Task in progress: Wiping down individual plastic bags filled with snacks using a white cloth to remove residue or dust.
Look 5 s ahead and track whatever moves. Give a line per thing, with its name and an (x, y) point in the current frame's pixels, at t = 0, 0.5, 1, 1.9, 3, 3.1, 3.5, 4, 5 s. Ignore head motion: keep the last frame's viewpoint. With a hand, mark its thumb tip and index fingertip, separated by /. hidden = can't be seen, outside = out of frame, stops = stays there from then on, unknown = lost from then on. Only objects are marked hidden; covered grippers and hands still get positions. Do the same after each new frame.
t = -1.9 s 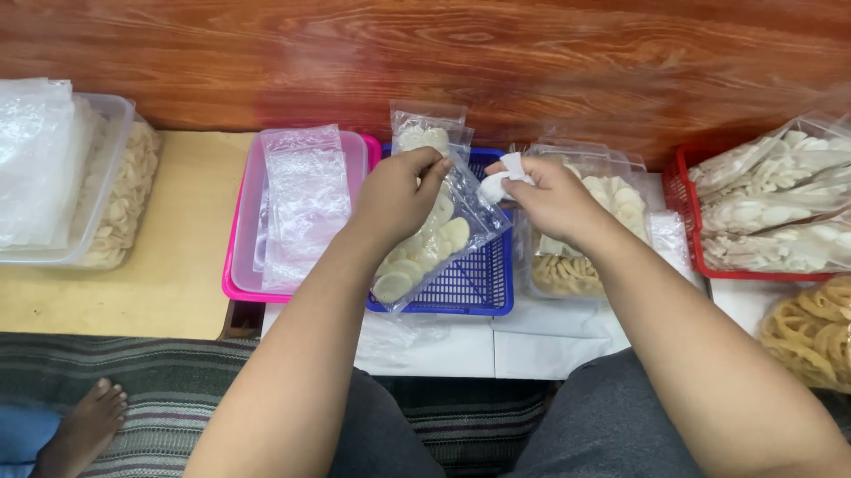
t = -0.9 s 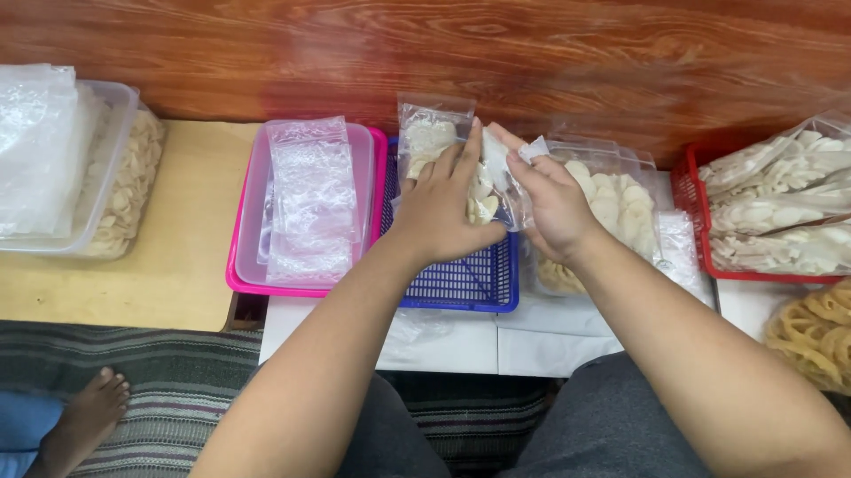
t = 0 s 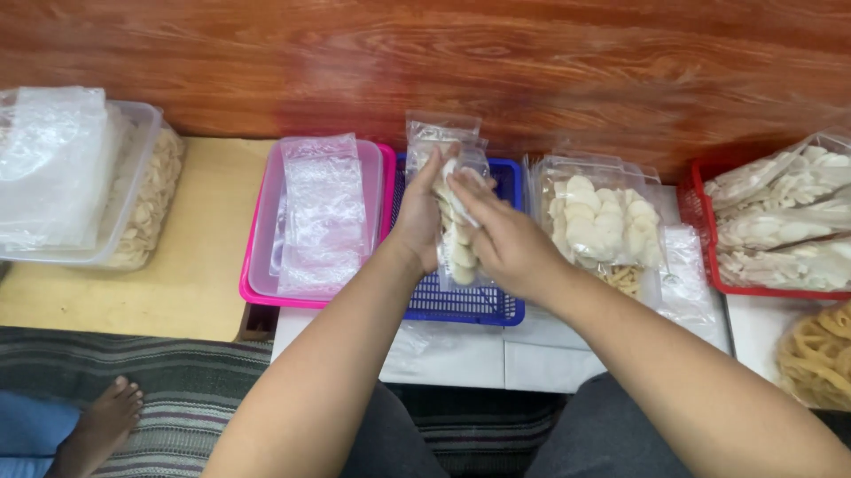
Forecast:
white cloth: (456, 186) (442, 198) (457, 190) (478, 170) (481, 185) (460, 213) (503, 163) (485, 182) (662, 174)
clear bag of round white snacks: (459, 219) (457, 214) (444, 203) (481, 231) (450, 200) (442, 193) (481, 233) (467, 249) (587, 237)
left hand: (430, 144)/(455, 147) (417, 144)/(457, 147) (405, 147)/(439, 147) (439, 161)/(484, 167) (399, 134)/(452, 128) (390, 139)/(445, 129) (448, 158)/(486, 161) (469, 169)/(485, 190) (575, 242)/(545, 192)
right hand: (469, 221)/(446, 175) (443, 236)/(436, 189) (416, 260)/(443, 188) (443, 227)/(480, 160) (437, 227)/(482, 163) (417, 270)/(463, 196) (470, 192)/(506, 144) (469, 193)/(480, 162) (649, 159)/(676, 174)

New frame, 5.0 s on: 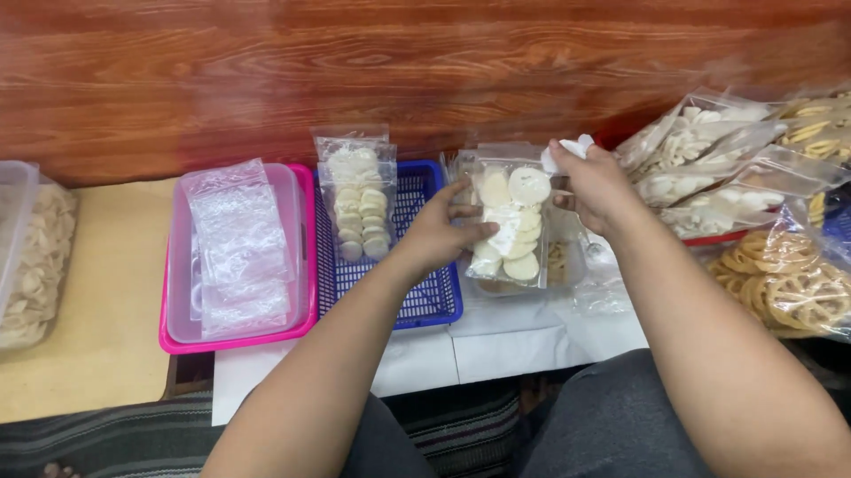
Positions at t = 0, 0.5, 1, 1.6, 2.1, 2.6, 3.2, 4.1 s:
white cloth: (566, 151) (567, 163) (564, 163) (427, 183) (383, 202) (411, 176) (392, 186) (404, 178)
clear bag of round white snacks: (509, 222) (533, 188) (525, 186) stops
clear bag of round white snacks: (362, 208) (362, 208) (362, 208) (347, 208) (345, 217) (351, 235) (372, 239) (373, 243)
left hand: (494, 229)/(463, 184) (523, 202)/(501, 162) (464, 169)/(445, 153) (343, 192)/(299, 148) (344, 208)/(304, 169) (367, 189)/(365, 180) (402, 214)/(394, 183) (411, 218)/(406, 200)
right hand: (551, 138)/(580, 149) (536, 184)/(560, 162) (537, 179)/(551, 164) (430, 177)/(422, 177) (378, 194)/(380, 197) (413, 162)/(405, 167) (387, 203)/(390, 154) (416, 183)/(402, 175)

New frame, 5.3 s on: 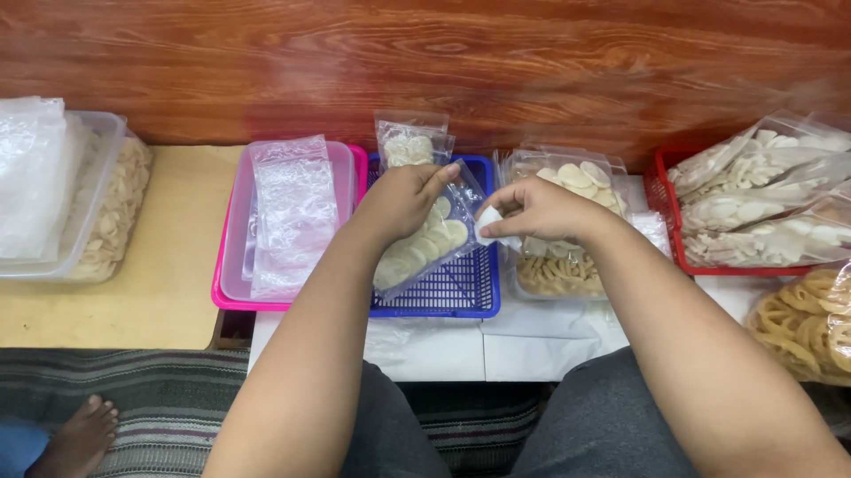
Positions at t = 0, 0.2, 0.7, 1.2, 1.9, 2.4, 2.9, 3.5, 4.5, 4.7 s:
white cloth: (492, 226) (489, 224) (490, 201) (486, 228) (503, 178) (478, 169) (451, 159) (460, 148) (454, 163) (453, 166)
clear bag of round white snacks: (425, 236) (428, 238) (435, 242) (422, 236) (455, 252) (469, 223) (464, 220) (442, 183) (427, 162) (408, 160)
left hand: (451, 166)/(454, 182) (450, 168)/(451, 187) (464, 175)/(460, 207) (449, 165)/(444, 195) (466, 196)/(454, 218) (438, 143)/(463, 164) (424, 157)/(454, 165) (425, 129)/(454, 142) (371, 131)/(407, 132) (336, 133)/(374, 119)
right hand: (485, 238)/(478, 221) (483, 231)/(476, 216) (492, 184)/(478, 179) (485, 232)/(475, 217) (477, 196)/(483, 172) (467, 196)/(440, 157) (421, 246)/(450, 161) (429, 211)/(457, 150) (433, 193)/(476, 149) (408, 237)/(447, 170)

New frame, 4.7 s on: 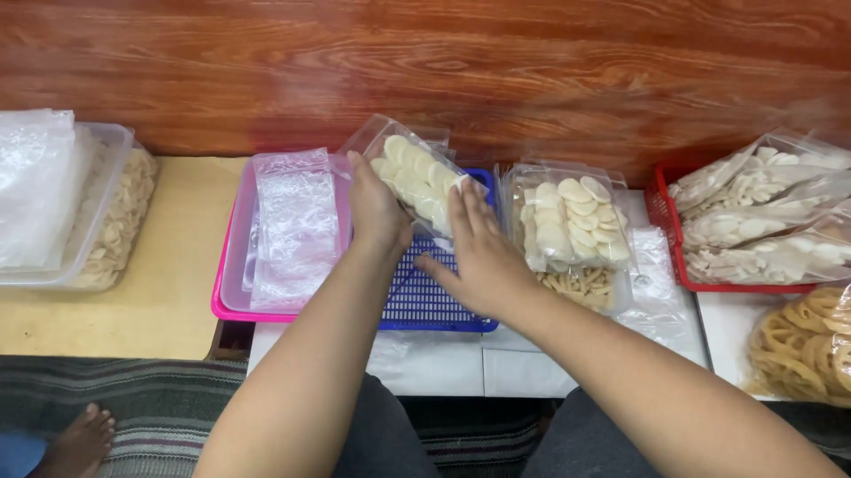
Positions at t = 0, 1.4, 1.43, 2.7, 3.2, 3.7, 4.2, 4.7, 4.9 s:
white cloth: (459, 183) (471, 168) (470, 171) (458, 169) (503, 210) (499, 224) (500, 216) (502, 224) (502, 224)
clear bag of round white snacks: (415, 177) (480, 243) (478, 242) (478, 245) (459, 260) (446, 260) (451, 262) (453, 246) (455, 246)
left hand: (345, 149)/(382, 136) (427, 174)/(470, 184) (420, 177)/(461, 185) (444, 156)/(470, 183) (476, 182)/(473, 226) (472, 183)/(458, 230) (481, 184)/(469, 230) (474, 180)/(456, 222) (474, 181)/(458, 222)
right hand: (414, 253)/(453, 186) (441, 230)/(470, 172) (436, 236)/(464, 178) (437, 225)/(456, 176) (491, 214)/(486, 200) (493, 235)/(485, 216) (484, 222)/(482, 206) (505, 196)/(487, 200) (504, 194)/(486, 203)

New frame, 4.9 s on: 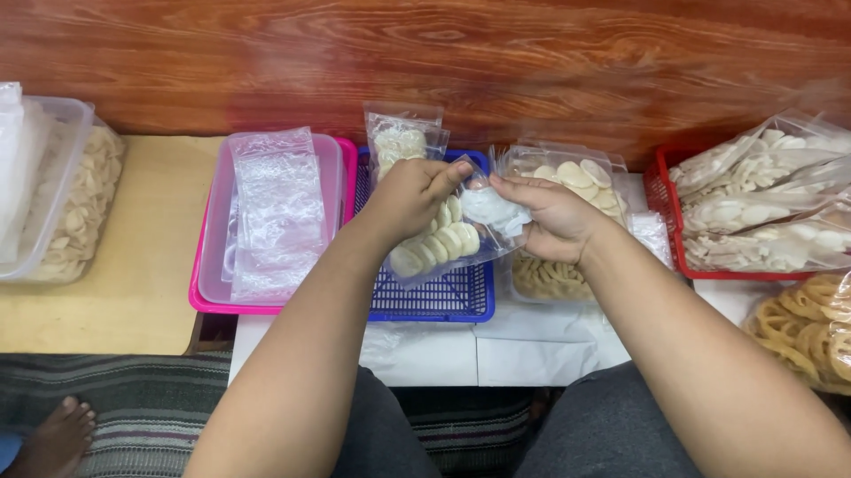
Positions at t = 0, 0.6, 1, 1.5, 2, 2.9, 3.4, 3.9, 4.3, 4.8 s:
white cloth: (493, 208) (491, 208) (489, 208) (488, 209) (494, 217) (509, 202) (513, 176) (500, 182) (494, 193) (499, 207)
clear bag of round white snacks: (444, 232) (442, 237) (439, 237) (438, 238) (434, 243) (434, 246) (433, 241) (432, 240) (426, 234) (424, 232)
left hand: (465, 163)/(448, 207) (469, 166)/(459, 202) (464, 163)/(455, 202) (465, 163)/(439, 213) (472, 169)/(446, 216) (478, 176)/(457, 220) (477, 171)/(469, 198) (471, 161)/(463, 194) (464, 160)/(458, 192) (462, 154)/(455, 190)
right hand: (496, 178)/(477, 187) (490, 189)/(477, 186) (486, 187)/(474, 190) (483, 189)/(475, 186) (490, 203)/(477, 187) (496, 205)/(486, 196) (488, 197)/(497, 168) (489, 180)/(491, 153) (498, 190)/(491, 162) (498, 206)/(489, 172)

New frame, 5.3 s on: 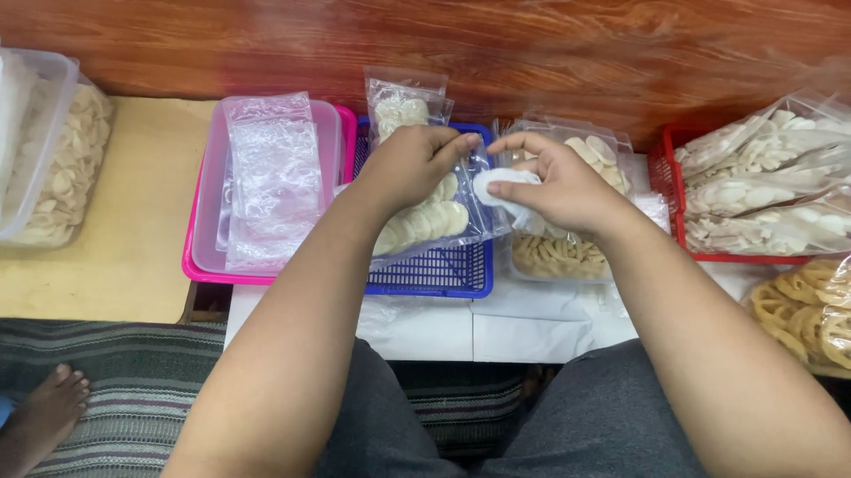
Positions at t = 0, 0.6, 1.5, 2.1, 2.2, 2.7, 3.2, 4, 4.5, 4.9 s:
white cloth: (504, 187) (511, 178) (505, 139) (448, 124) (458, 118) (440, 128) (449, 132) (516, 107) (529, 138) (526, 156)
clear bag of round white snacks: (428, 212) (432, 207) (445, 221) (448, 193) (456, 192) (446, 152) (423, 128) (507, 156) (491, 150) (489, 180)
left hand: (471, 140)/(459, 173) (473, 137)/(466, 162) (472, 135)/(472, 160) (422, 106)/(440, 125) (429, 104)/(446, 121) (418, 95)/(414, 104) (364, 86)/(429, 90) (530, 185)/(521, 130) (501, 209)/(480, 83) (470, 220)/(498, 108)
right hand: (496, 191)/(490, 150) (485, 195)/(485, 167) (498, 150)/(494, 116) (404, 233)/(439, 131) (415, 225)/(452, 130) (475, 198)/(433, 137) (419, 233)/(438, 148) (537, 118)/(523, 96) (526, 132)/(521, 122) (507, 145)/(514, 136)

